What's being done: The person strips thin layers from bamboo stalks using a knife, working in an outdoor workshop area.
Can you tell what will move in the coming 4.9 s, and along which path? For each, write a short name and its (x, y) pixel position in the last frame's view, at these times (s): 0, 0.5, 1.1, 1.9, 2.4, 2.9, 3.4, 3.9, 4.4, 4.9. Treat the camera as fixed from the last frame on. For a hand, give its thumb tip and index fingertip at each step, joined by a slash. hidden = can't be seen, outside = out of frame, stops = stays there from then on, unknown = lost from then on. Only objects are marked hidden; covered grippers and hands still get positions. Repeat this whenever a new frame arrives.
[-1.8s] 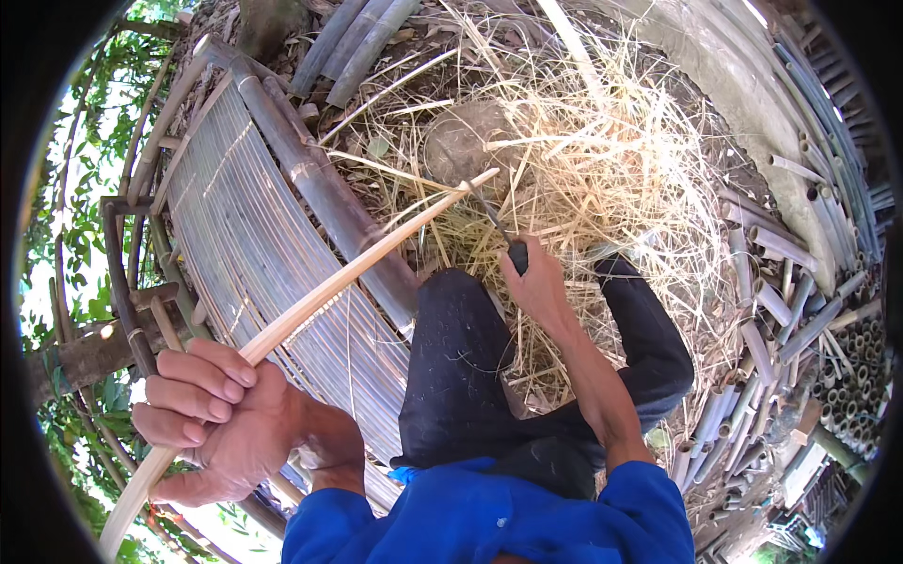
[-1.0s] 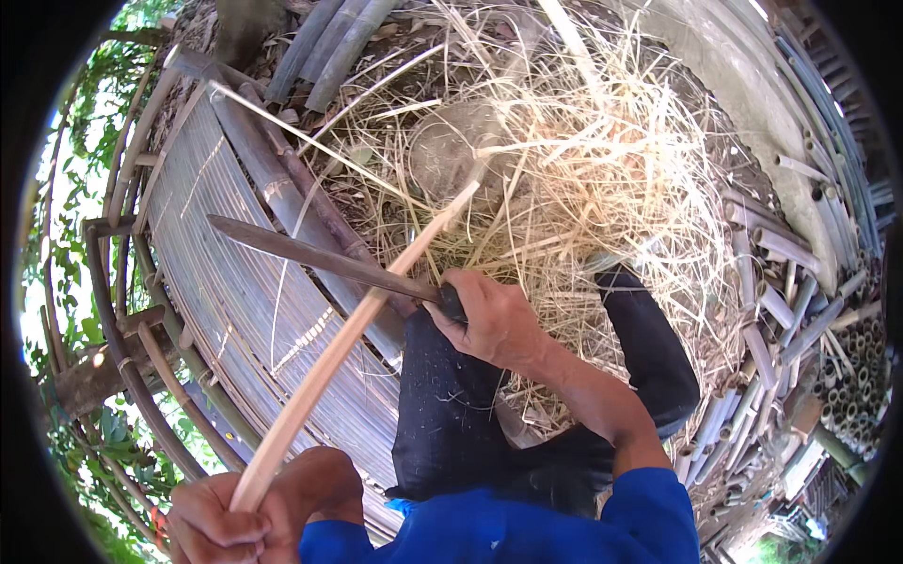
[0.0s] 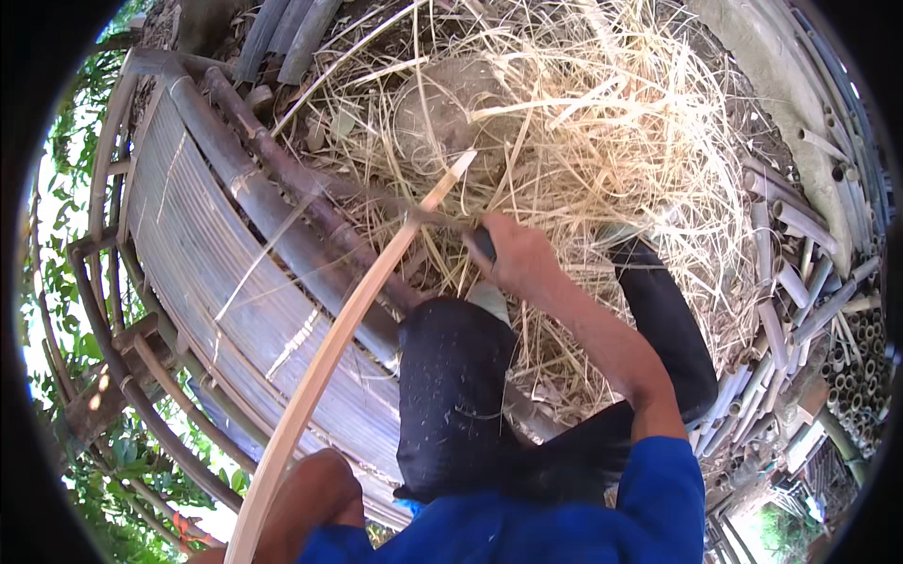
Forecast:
long knife with black handle: (409, 211) (499, 167) (406, 219) (383, 251) (441, 175) (505, 162) (304, 343) (456, 172) (514, 174) (486, 198)
narrow bamboo strip: (341, 331) (345, 334) (353, 335) (357, 340) (365, 338) (336, 357) (328, 371) (338, 325) (350, 338) (359, 344)
right hand: (466, 239)/(486, 224) (514, 207)/(528, 203) (474, 266)/(493, 254) (466, 289)/(492, 279) (495, 231)/(511, 226) (523, 215)/(542, 214) (439, 351)/(459, 326) (489, 228)/(507, 225) (517, 213)/(535, 212) (502, 245)/(521, 237)

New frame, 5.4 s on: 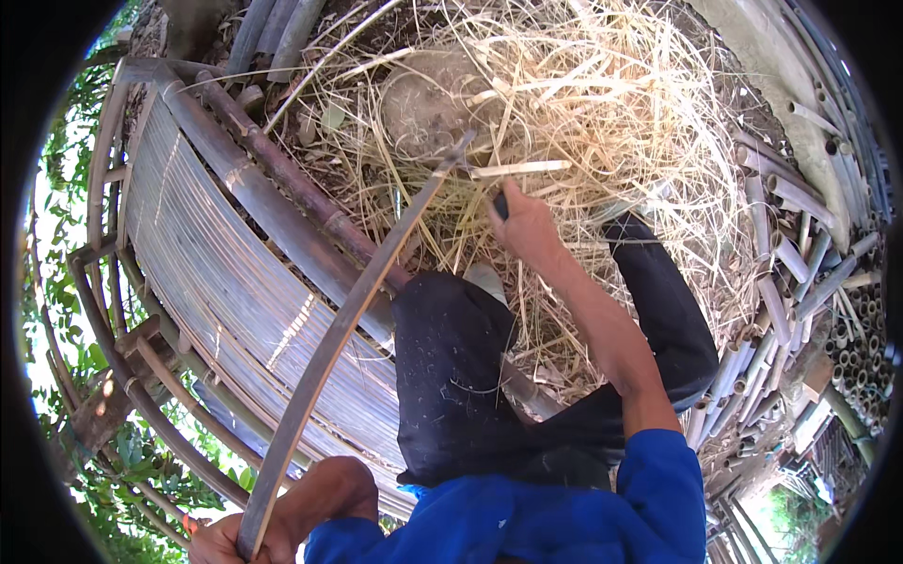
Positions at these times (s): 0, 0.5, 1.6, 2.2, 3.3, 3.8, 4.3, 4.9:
long knife with black handle: (466, 169) (504, 146) (531, 181) (511, 155) (482, 131) (412, 115) (463, 140) (542, 115)
narrow bamboo strip: (346, 317) (233, 433) (210, 352) (162, 316) (313, 296) hidden hidden (199, 475)
left hand: outside outside (292, 410)/(277, 419) (241, 446)/(233, 439) (194, 562)/(177, 553) unknown
right hand: (487, 210)/(503, 202) (516, 193)/(531, 190) (549, 246)/(562, 254) (535, 235)/(552, 213) (491, 159)/(509, 153) (470, 166)/(487, 154) (481, 169)/(499, 163) (559, 188)/(577, 181)

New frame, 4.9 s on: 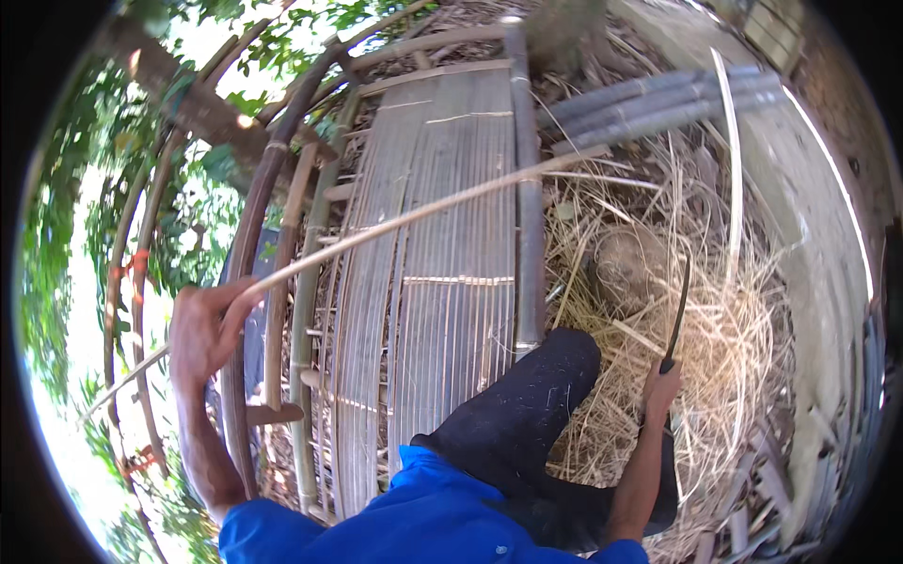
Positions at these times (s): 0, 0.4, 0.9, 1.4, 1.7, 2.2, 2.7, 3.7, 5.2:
long knife with black handle: (679, 313) (673, 318) (676, 319) (681, 310) (683, 311) (674, 311) (679, 310) (678, 317) (743, 236)
narrow bamboo strip: (346, 244) (335, 261) (359, 292) (351, 300) (356, 299) (358, 297) (354, 288) hidden hidden
left hand: (255, 296)/(254, 281) (327, 268)/(333, 275) (369, 355)/(342, 338) (351, 341)/(346, 332) (357, 328)/(350, 321) (357, 321)/(352, 317) (326, 286)/(326, 290) (683, 336)/(676, 322) (618, 286)/(613, 285)
right hand: (656, 357)/(665, 363) (648, 364)/(653, 374) (648, 362)/(650, 375) (656, 357)/(656, 370) (656, 360)/(656, 372) (651, 360)/(653, 373) (658, 364)/(662, 370) (676, 357)/(682, 360) (731, 272)/(743, 283)

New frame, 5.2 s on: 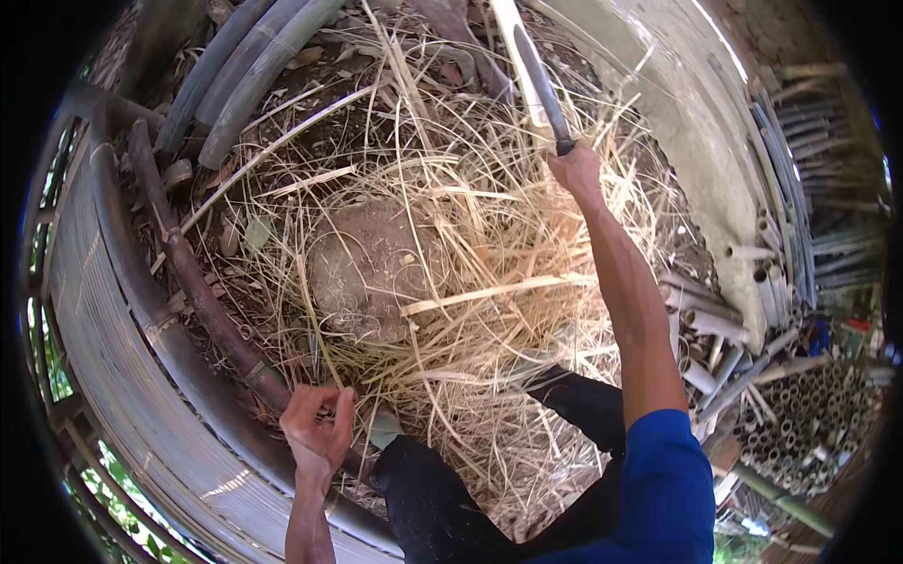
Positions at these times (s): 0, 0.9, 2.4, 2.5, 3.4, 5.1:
long knife with black handle: (542, 87) (503, 53) (674, 438) (672, 444) hidden (550, 491)
wide bamboo slat: (514, 42) outside hidden hidden hidden hidden
right hand: (542, 151)/(569, 155) (527, 117)/(545, 111) (618, 489)/(642, 475) (612, 494)/(637, 475) outside (500, 532)/(521, 508)

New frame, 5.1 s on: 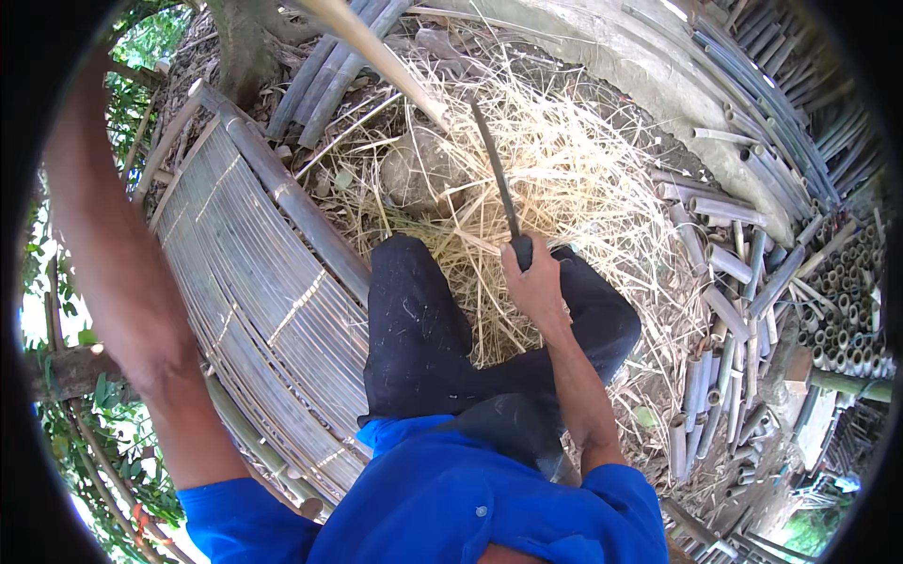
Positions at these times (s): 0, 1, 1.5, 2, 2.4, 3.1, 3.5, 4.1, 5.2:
long knife with black handle: (499, 180) (421, 113) (442, 187) (490, 187) (419, 182) (518, 195) (477, 187) (427, 274) (434, 267)
wide bamboo slat: (360, 39) outside (250, 40) (221, 117) (211, 162) (204, 114) (143, 213) (214, 360) (294, 350)
right hand: (485, 244)/(500, 231) (430, 167)/(447, 161) (445, 191)/(462, 184) (481, 216)/(495, 213) (477, 232)/(487, 226) (516, 246)/(527, 249) (490, 250)/(504, 245) (410, 287)/(432, 259) (413, 292)/(431, 272)

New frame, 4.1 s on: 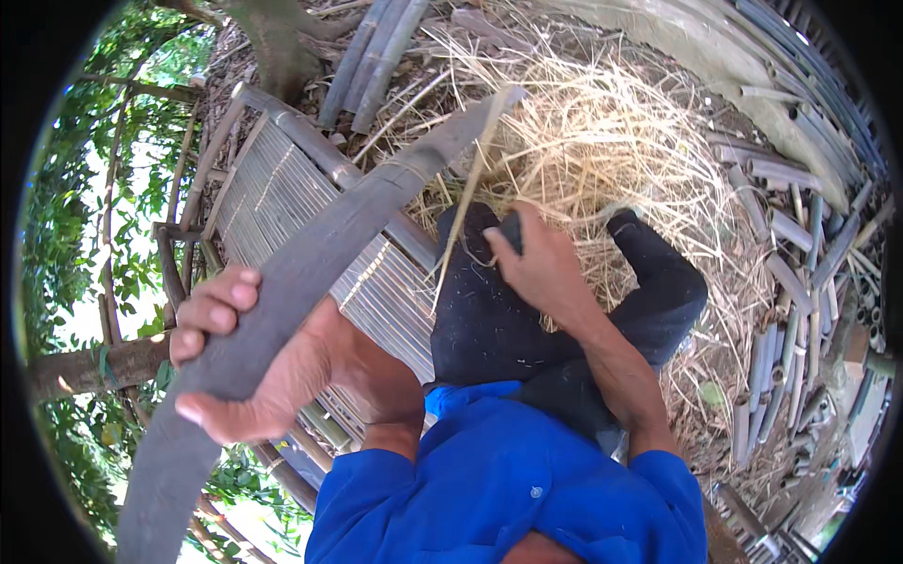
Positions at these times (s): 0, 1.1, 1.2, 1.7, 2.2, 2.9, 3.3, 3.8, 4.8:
long knife with black handle: (508, 226) (514, 219) (464, 231) (484, 215) (513, 211) (488, 205) (502, 175) (520, 161) (504, 140)
wide bamboo slat: (296, 275) (375, 262) (380, 261) (377, 266) (381, 260) (395, 250) (341, 241) (335, 204) (359, 225)
left hand: (181, 421)/(192, 337) (288, 472)/(260, 385) (299, 472)/(265, 386) (330, 485)/(279, 394) (355, 487)/(292, 401) (366, 462)/(314, 404) (250, 523)/(201, 428) (151, 369)/(156, 341) (165, 361)/(173, 354)
right hand: (491, 238)/(512, 213) (495, 242)/(512, 223) (487, 262)/(503, 238) (488, 245)/(504, 225) (492, 236)/(506, 213) (494, 234)/(509, 204) (509, 204)/(523, 185) (517, 167)/(530, 166) (504, 147)/(512, 141)

